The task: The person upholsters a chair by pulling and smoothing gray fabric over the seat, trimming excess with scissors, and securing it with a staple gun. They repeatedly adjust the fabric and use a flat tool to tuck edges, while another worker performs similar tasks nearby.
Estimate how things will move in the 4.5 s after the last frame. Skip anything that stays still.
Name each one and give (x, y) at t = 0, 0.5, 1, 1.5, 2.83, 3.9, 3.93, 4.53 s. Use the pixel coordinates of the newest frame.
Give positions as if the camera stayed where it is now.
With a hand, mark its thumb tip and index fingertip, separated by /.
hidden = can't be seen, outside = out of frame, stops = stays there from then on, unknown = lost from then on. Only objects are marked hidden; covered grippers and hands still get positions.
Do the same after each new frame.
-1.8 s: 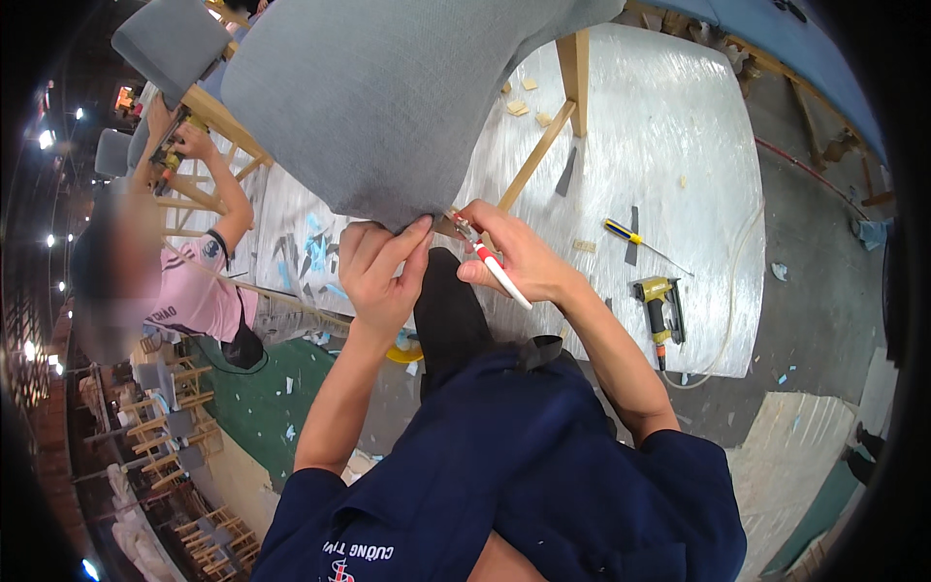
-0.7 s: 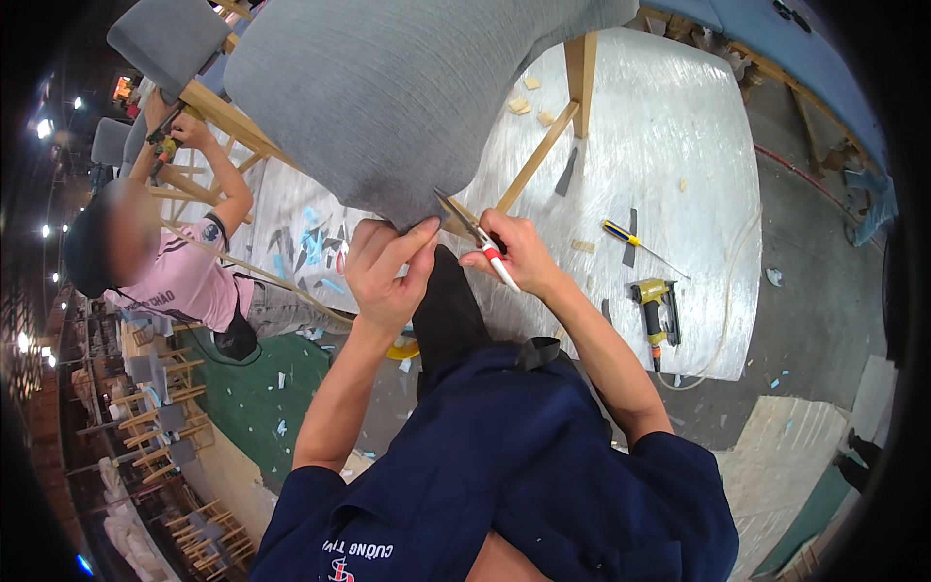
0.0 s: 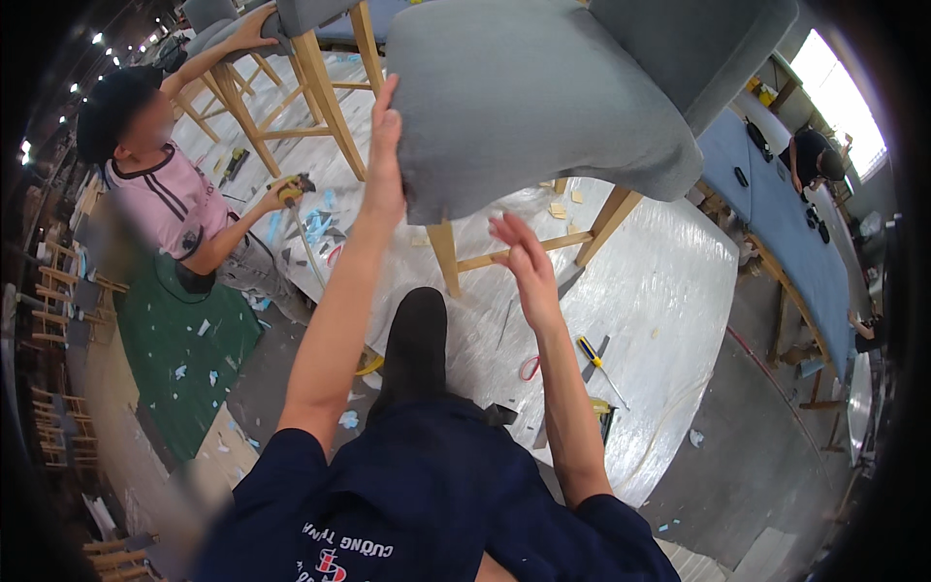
gray upholstered wooden chair: (531, 124) (526, 123) (517, 143) (522, 146) (565, 100) (537, 96) (534, 92) (515, 80)
yellow and black pneumatic staple gun: (602, 418) (602, 418) (602, 418) (602, 418) (602, 418) (583, 348) (576, 342) (520, 238)
left hand: (401, 111)/(405, 78) (453, 185)/(391, 101) (447, 175)/(396, 102) (441, 199)/(404, 109) (427, 184)/(418, 124) (450, 182)/(424, 143) stops
right hand: (506, 255)/(504, 224) (459, 202)/(459, 188) (454, 209)/(457, 195) (457, 177)/(454, 168) (578, 402)/(566, 401) (551, 342)/(569, 326) (536, 329)/(559, 306) (475, 250)/(476, 214)

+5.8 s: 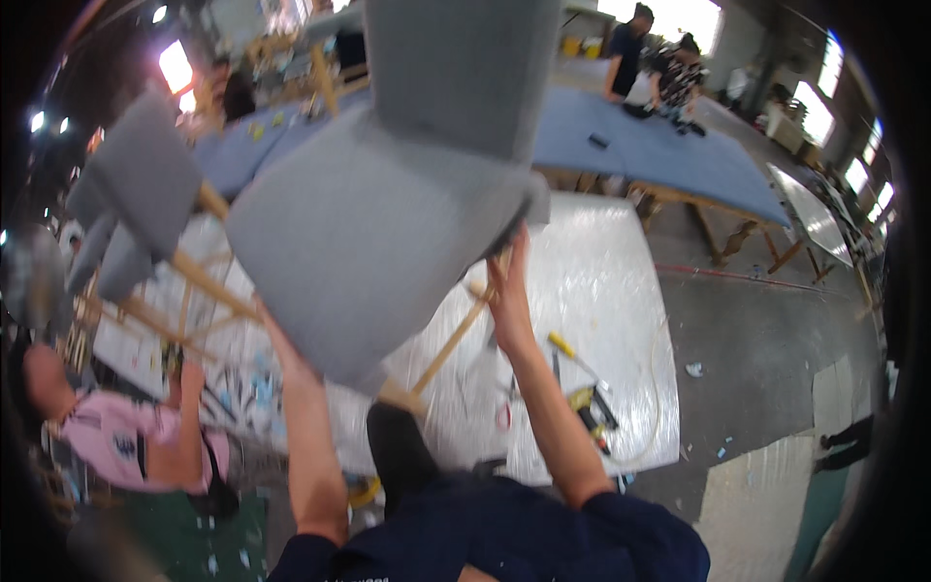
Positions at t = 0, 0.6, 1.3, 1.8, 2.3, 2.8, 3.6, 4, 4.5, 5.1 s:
gray upholstered wooden chair: (378, 240) (383, 221) (378, 225) (380, 214) (380, 225) (381, 226) (378, 223) (368, 235) (375, 238) (384, 234)
red and white handled scissors: (506, 404) (506, 404) (519, 413) (498, 391) (485, 364) (481, 345) (525, 402) (535, 411) stops
left hand: (254, 296)/(278, 276) (439, 340)/(421, 308) (465, 289)/(459, 289) (465, 286)/(463, 289) (466, 300)/(457, 330) (462, 299)/(468, 308) (479, 355)/(482, 351) (449, 250)/(457, 211) (458, 283)/(468, 208) (452, 278)/(465, 206)
right hand: (462, 282)/(514, 250) (525, 315)/(540, 304) (510, 434)/(517, 430) (503, 406)/(499, 397) (464, 368)/(484, 364) (455, 357)/(483, 349) (522, 411)/(535, 397) (432, 343)/(468, 294) (461, 300)/(452, 290) (455, 275)/(446, 266)

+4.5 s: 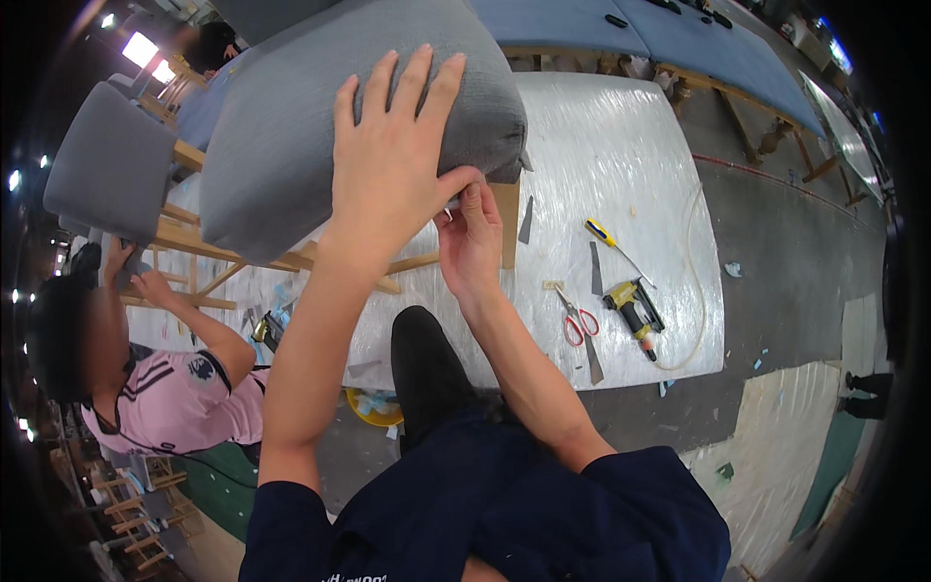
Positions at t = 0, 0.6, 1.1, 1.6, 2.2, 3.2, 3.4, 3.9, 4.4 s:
gray upholstered wooden chair: (356, 131) (368, 124) (373, 106) (368, 123) (369, 140) (362, 124) stops
red and white handled scissors: (573, 316) (573, 316) (573, 316) (569, 308) (552, 307) (514, 261) (515, 263) (563, 293) (573, 313)
left hand: (466, 165)/(461, 64) (459, 161)/(458, 64) (463, 160)/(468, 76) (452, 215)/(456, 182) (473, 207)/(475, 231) (475, 197)/(480, 222) (474, 200)/(483, 221) (484, 250)/(479, 252) (452, 160)/(470, 91)
right hand: (475, 189)/(462, 178) (464, 160)/(452, 151) (476, 159)/(458, 151) (570, 324)/(586, 311) (532, 318)/(549, 317) (488, 282)/(518, 284) (487, 285)/(519, 287) (563, 294)/(571, 279) (443, 237)/(489, 187)

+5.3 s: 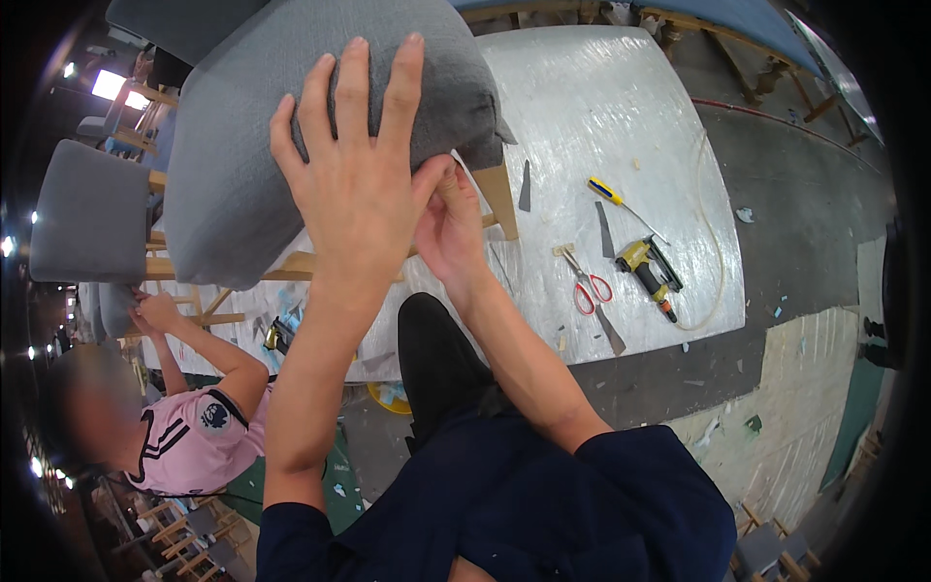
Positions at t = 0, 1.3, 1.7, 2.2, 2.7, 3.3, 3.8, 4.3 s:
gray upholstered wooden chair: (327, 131) (268, 11) (258, 16) (271, 19) (274, 21) (285, 21) (322, 101) (332, 57)
yellow and black pneumatic staple gun: (649, 272) (649, 272) (652, 269) (649, 177) (435, 26) (435, 24) (651, 257) (651, 275)
left hand: (438, 158)/(417, 47) outside outside outside outside outside (413, 173)/(408, 89) (455, 134)/(478, 97)
right hand: (446, 170)/(431, 163) (631, 266)/(620, 270) (657, 260)/(646, 266) (608, 180)/(625, 168) (419, 56)/(438, 21) (427, 63)/(442, 31) (652, 245)/(630, 243) (491, 269)/(498, 269)

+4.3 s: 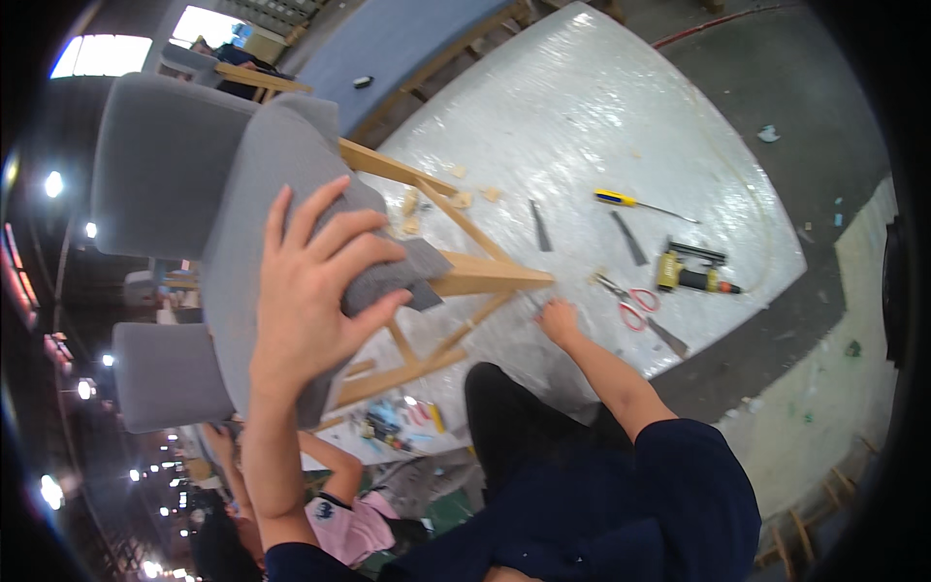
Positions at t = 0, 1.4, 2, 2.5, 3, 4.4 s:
gray upholstered wooden chair: (284, 247) (316, 238) (321, 230) (314, 216) (316, 194) (291, 263)
thin flat metal tucking tool: (538, 307) (416, 297) (406, 303) (422, 302) (423, 282) (439, 253)
left hand: (386, 296)/(385, 258) (383, 298)/(400, 266) (383, 301)/(397, 268) (386, 298)/(394, 266) (386, 277)/(394, 242) (316, 187)/(333, 174)
right hand: (540, 315)/(547, 312) (427, 308)/(413, 316) (418, 303)/(399, 324) (432, 290)/(416, 321) (425, 267)/(419, 287) (452, 242)/(450, 230)

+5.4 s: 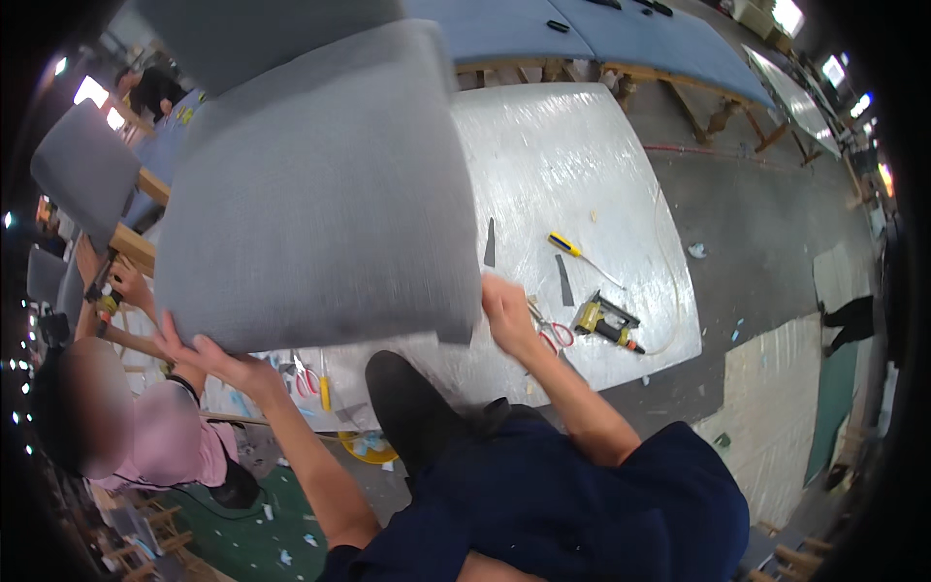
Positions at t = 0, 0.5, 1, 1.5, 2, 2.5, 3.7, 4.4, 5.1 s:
gray upholstered wooden chair: (320, 204) (355, 190) (357, 240) (361, 218) (356, 212) (345, 208) (328, 215) (321, 213) (326, 222)
red and white handled scissors: (548, 329) (548, 329) (545, 332) (487, 269) (429, 302) (412, 328) (427, 382) (442, 379) (407, 383)
thin flat metal tucking tool: (490, 303) (488, 329) stops
left hand: (196, 340)/(170, 313) (237, 292)/(203, 243) (377, 376)/(387, 354) (390, 332)/(402, 316) (401, 330)/(413, 317) (401, 330)/(414, 318) (360, 362)/(359, 359) (333, 363)/(328, 350) (348, 349)/(370, 343)
right hand: (476, 289)/(463, 288) (483, 329)/(491, 309) (547, 340)/(557, 333) (513, 300)/(512, 223) (468, 313)/(457, 244) (455, 335)/(444, 268) (438, 402)/(465, 366) (454, 401)/(470, 372) (422, 408)/(442, 365)

